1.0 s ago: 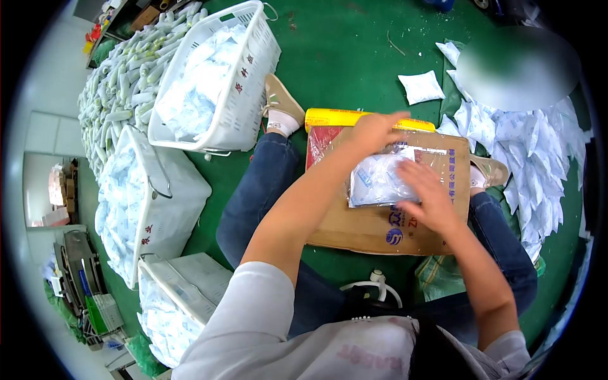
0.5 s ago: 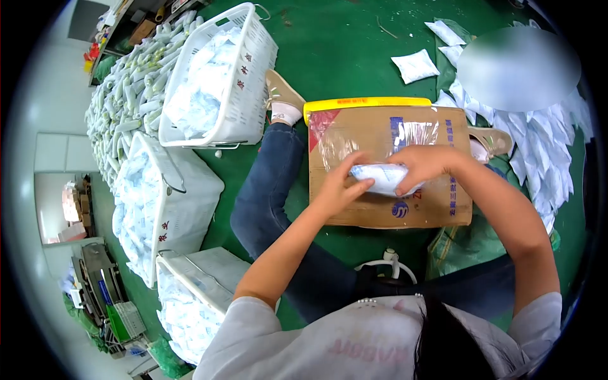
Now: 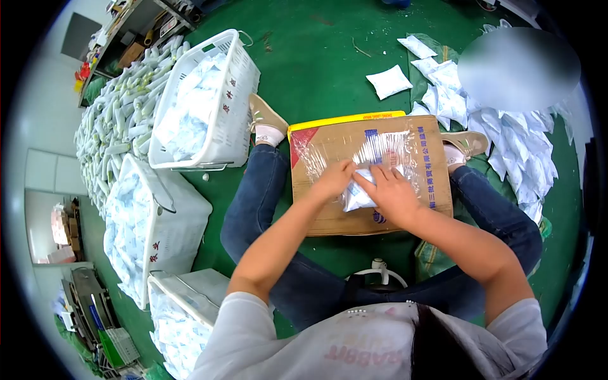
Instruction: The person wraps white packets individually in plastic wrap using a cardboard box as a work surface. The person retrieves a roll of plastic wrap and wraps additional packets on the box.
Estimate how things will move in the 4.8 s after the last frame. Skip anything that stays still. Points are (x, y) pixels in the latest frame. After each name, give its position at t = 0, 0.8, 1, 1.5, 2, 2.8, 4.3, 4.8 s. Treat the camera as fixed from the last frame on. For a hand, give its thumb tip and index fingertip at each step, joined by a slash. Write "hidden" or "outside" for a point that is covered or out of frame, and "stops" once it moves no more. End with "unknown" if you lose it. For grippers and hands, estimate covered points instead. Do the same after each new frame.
white packet: (369, 190) (400, 284) (455, 305) (451, 288) (386, 207) hidden hidden hidden
white packet: hidden hidden hidden hidden hidden hidden (373, 159) (373, 207)
left hand: (355, 166)/(353, 167) (389, 185)/(395, 157) (387, 190)/(398, 165) (445, 280)/(443, 246) (360, 208)/(368, 193) (312, 153)/(307, 145) (324, 205)/(323, 198) (365, 196)/(362, 191)
right hand: (379, 197)/(360, 171) (421, 306)/(401, 290) (468, 331)/(451, 306) (442, 305)/(440, 277) (423, 194)/(399, 180) (427, 111)/(422, 126) (436, 193)/(439, 199) (384, 200)/(384, 197)

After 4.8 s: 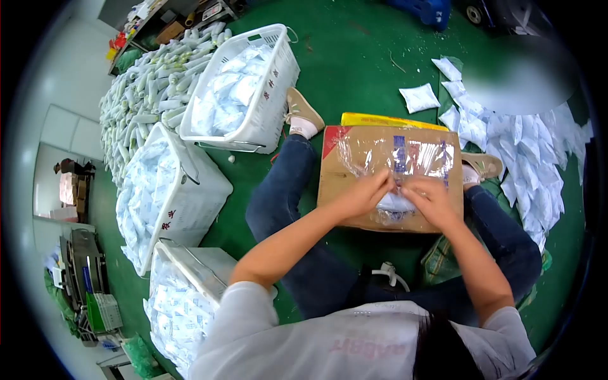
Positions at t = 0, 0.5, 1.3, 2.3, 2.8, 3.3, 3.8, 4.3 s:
white packet: (396, 199) (391, 164) (397, 192) (391, 208) (406, 225) (423, 248) (397, 191) (242, 76)
left hand: (390, 190)/(387, 185) (382, 126)/(380, 122) (384, 175)/(379, 168) (410, 186)/(417, 170) (398, 167)/(398, 150) (410, 233)/(406, 217) (379, 197)/(383, 186) (220, 81)/(210, 81)
right hand: (407, 194)/(406, 192) (418, 152)/(415, 138) (406, 208)/(394, 172) (410, 218)/(390, 194) (437, 224)/(434, 207) (419, 234)/(412, 219) (424, 193)/(405, 183) (476, 111)/(479, 120)

